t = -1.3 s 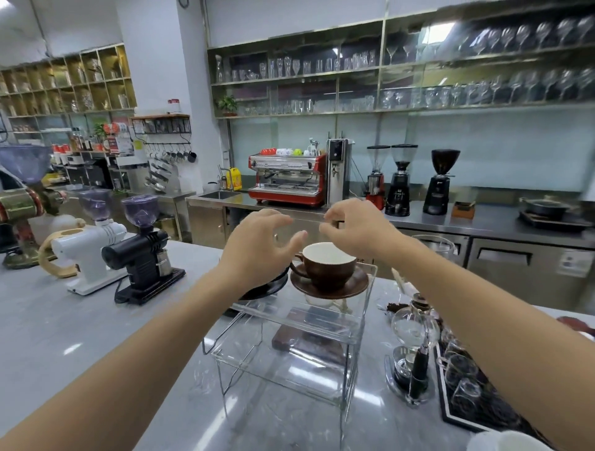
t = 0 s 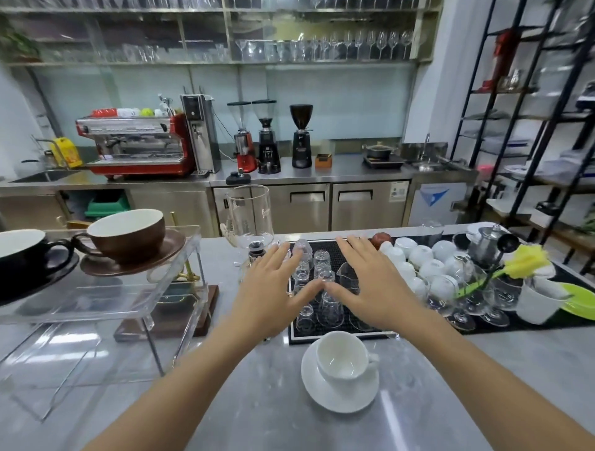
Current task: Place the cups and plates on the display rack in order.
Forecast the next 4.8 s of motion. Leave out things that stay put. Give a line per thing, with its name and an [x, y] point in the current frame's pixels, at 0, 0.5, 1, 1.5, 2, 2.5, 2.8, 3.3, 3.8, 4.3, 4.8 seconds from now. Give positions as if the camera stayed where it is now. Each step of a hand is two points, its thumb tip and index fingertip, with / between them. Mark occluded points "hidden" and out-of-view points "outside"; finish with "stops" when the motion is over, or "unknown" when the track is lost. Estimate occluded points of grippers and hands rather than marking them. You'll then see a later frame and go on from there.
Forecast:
white cup and saucer: [340, 368] [340, 368] [340, 368] [340, 368] [343, 367] [343, 367] [344, 372] [344, 378] [323, 386] [263, 431] outside
left hand: [321, 280]/[301, 245] [331, 329]/[313, 300] [325, 350]/[303, 327] [325, 350]/[300, 342] [323, 356]/[310, 371] [326, 358]/[313, 373] [327, 364]/[308, 377] [326, 370]/[305, 380] [298, 375]/[279, 389] [235, 418]/[209, 436] outside
right hand: [324, 280]/[338, 234] [350, 327]/[357, 287] [359, 345]/[366, 316] [358, 349]/[366, 339] [358, 352]/[370, 367] [357, 350]/[370, 367] [356, 355]/[372, 365] [356, 361]/[375, 369] [336, 364]/[359, 373] [282, 396]/[307, 403] [188, 444]/[228, 446]

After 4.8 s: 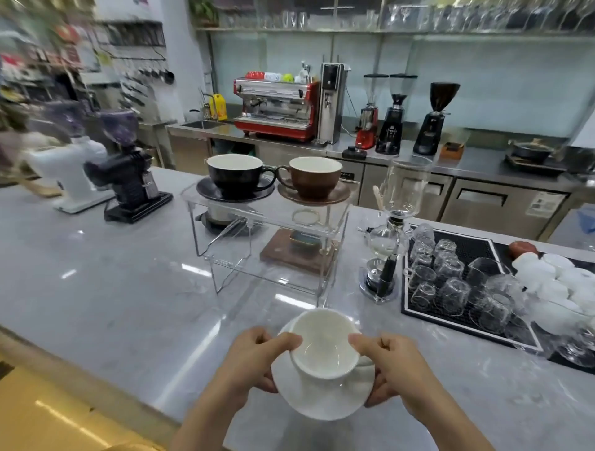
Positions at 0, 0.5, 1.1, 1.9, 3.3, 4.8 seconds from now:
white cup and saucer: [324, 360] [257, 341] [234, 294] [245, 261] [274, 235] [276, 235]
left hand: [299, 342]/[273, 347] [230, 322]/[205, 333] [210, 273]/[204, 291] [224, 240]/[216, 260] [260, 214]/[257, 218] [249, 223]/[249, 233]
right hand: [346, 340]/[364, 359] [280, 318]/[308, 335] [256, 276]/[273, 296] [266, 241]/[275, 262] [293, 213]/[291, 227] [296, 235]/[298, 233]

